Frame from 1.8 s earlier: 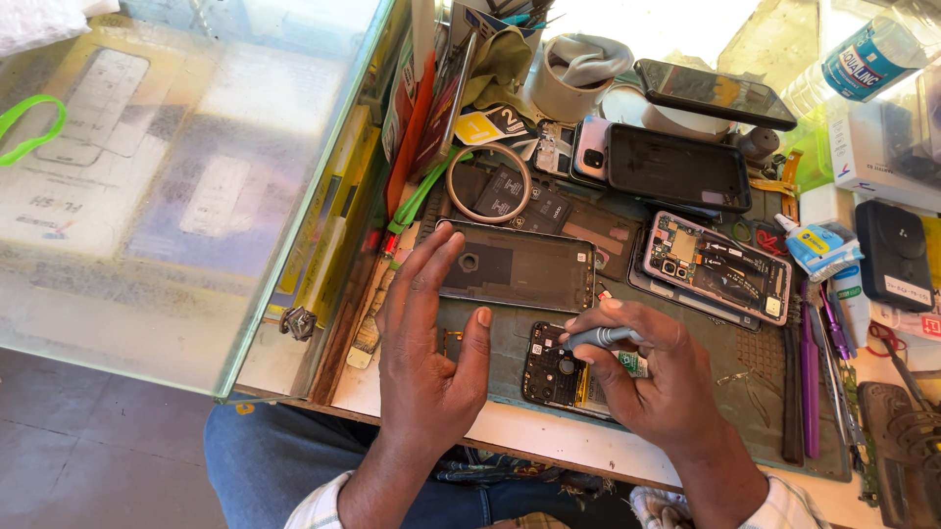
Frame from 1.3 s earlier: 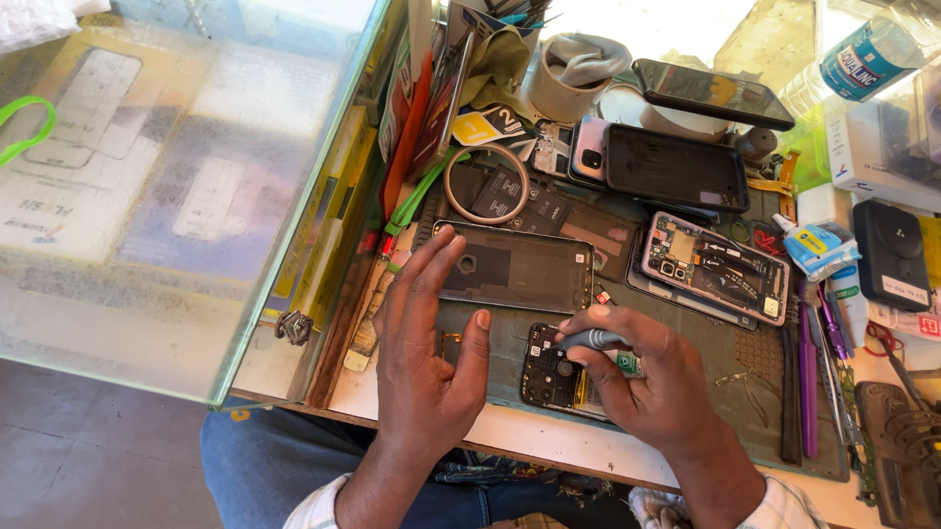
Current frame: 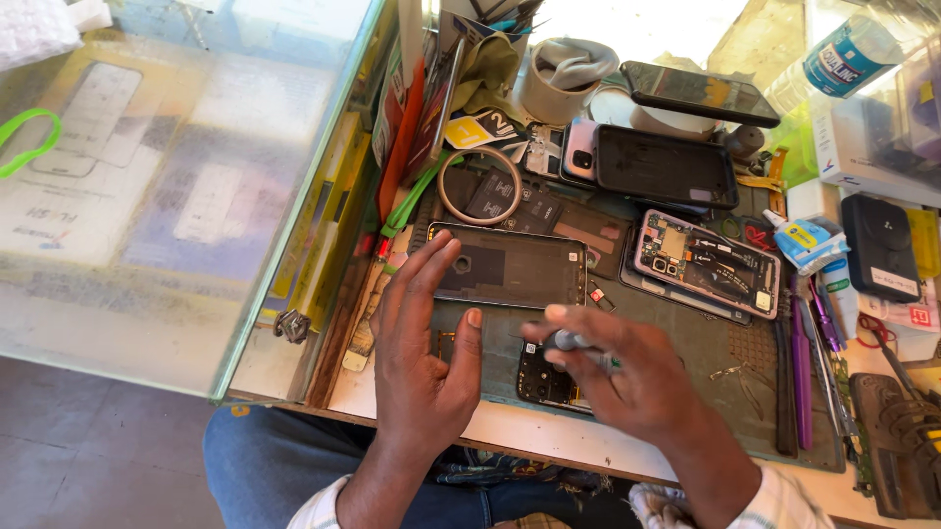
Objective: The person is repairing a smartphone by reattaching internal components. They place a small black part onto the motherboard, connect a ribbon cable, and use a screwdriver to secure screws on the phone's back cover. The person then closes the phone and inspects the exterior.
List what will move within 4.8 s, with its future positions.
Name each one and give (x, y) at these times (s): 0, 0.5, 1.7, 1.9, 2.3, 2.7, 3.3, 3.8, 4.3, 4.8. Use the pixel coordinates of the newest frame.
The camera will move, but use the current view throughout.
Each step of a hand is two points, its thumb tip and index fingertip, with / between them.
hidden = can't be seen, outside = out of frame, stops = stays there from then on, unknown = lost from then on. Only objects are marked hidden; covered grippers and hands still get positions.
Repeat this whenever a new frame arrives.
grey precision screwdriver: (569, 341) (617, 325) hidden hidden (738, 409) stops
black smartphone with exposed battery: (582, 376) (582, 376) (602, 385) (598, 379) (588, 406) outside outside outside outside outside
left hand: (468, 313)/(450, 242) (453, 309)/(427, 235) (516, 480)/(501, 403) (507, 476)/(488, 400) (538, 527)/(464, 398) outside/(525, 427) outside/(527, 442) outside/(535, 453) outside/(534, 465) outside/(531, 446)
right hand: (548, 355)/(561, 298) (594, 337)/(598, 303) (626, 444)/(615, 324) (624, 415)/(616, 338) (633, 420)/(598, 375) outside/(565, 470) outside outside outside outside/(622, 513)

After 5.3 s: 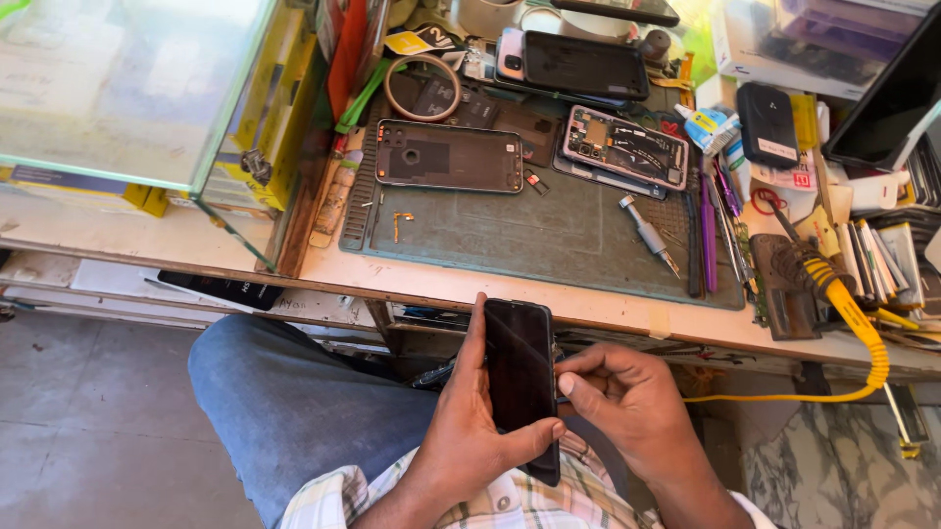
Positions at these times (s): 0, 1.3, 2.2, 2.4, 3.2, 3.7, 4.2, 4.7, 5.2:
black smartphone with exposed battery: (522, 386) (523, 385) (526, 385) (525, 386) (519, 384) (518, 365) (478, 360) (496, 357) (500, 376)
left hand: (556, 426)/(476, 296) (560, 426)/(471, 295) (557, 429)/(468, 293) (558, 431)/(466, 294) (553, 426)/(457, 294) (525, 388)/(448, 276) (513, 373)/(434, 277) (517, 370)/(466, 277) (482, 356)/(481, 285)
right hand: (570, 385)/(564, 373) (569, 393)/(569, 386) (572, 395)/(574, 388) (572, 393)/(575, 386) (567, 388)/(570, 378) (562, 373)/(550, 337) (508, 399)/(506, 359) (526, 417)/(521, 362) (522, 420)/(513, 364)

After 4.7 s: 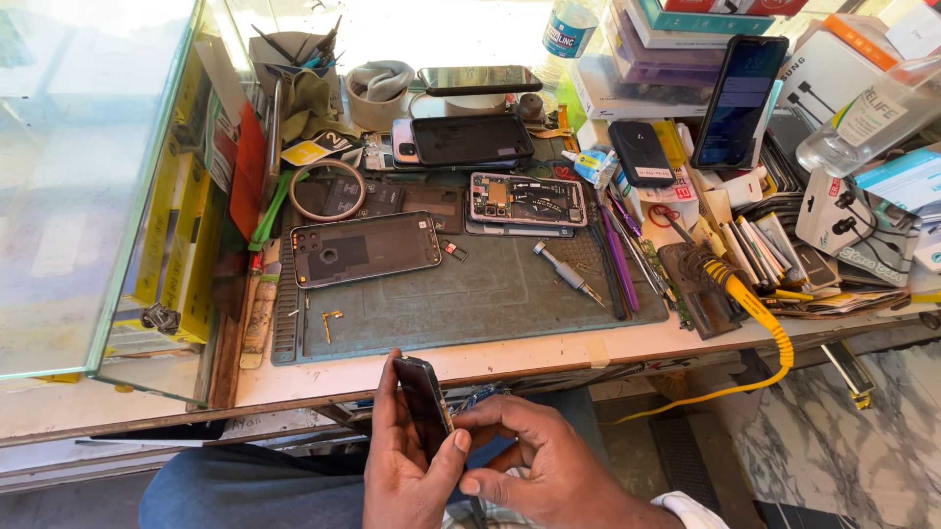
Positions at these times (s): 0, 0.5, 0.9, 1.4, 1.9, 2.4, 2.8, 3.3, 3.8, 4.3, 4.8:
black smartphone with exposed battery: (434, 429) (438, 448) (428, 458) (439, 449) (467, 460) (471, 465) (455, 446) (453, 459) (459, 437) (472, 399) (478, 395)
left hand: (459, 435)/(393, 357) (411, 436)/(408, 361) (381, 428)/(446, 406) (397, 423)/(471, 403) (463, 476)/(450, 401) (468, 464)/(455, 397) (458, 445)/(450, 380) (492, 443)/(412, 365) (513, 449)/(396, 353) (513, 406)/(401, 324) (515, 422)/(413, 339)
right hand: (470, 482)/(458, 426) (466, 487)/(450, 432) (455, 504)/(442, 451) (469, 484)/(461, 446) (468, 448)/(437, 394) (476, 448)/(448, 393) (511, 447)/(494, 361) (706, 205)/(711, 158) unknown

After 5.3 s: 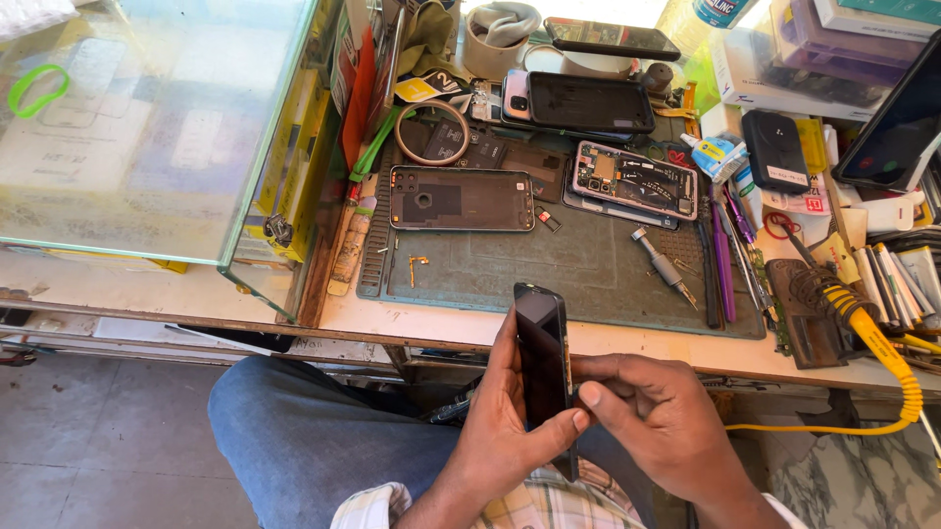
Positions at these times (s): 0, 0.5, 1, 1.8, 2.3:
black smartphone with exposed battery: (545, 376) (543, 372) (547, 374) (554, 364) (546, 356)
left hand: (580, 415)/(522, 303) (578, 414)/(499, 295) (577, 415)/(498, 292) stops
right hand: (593, 392)/(574, 370) (586, 391)/(577, 382) (593, 392)/(585, 385) (603, 386)/(596, 380) (626, 384)/(615, 360)

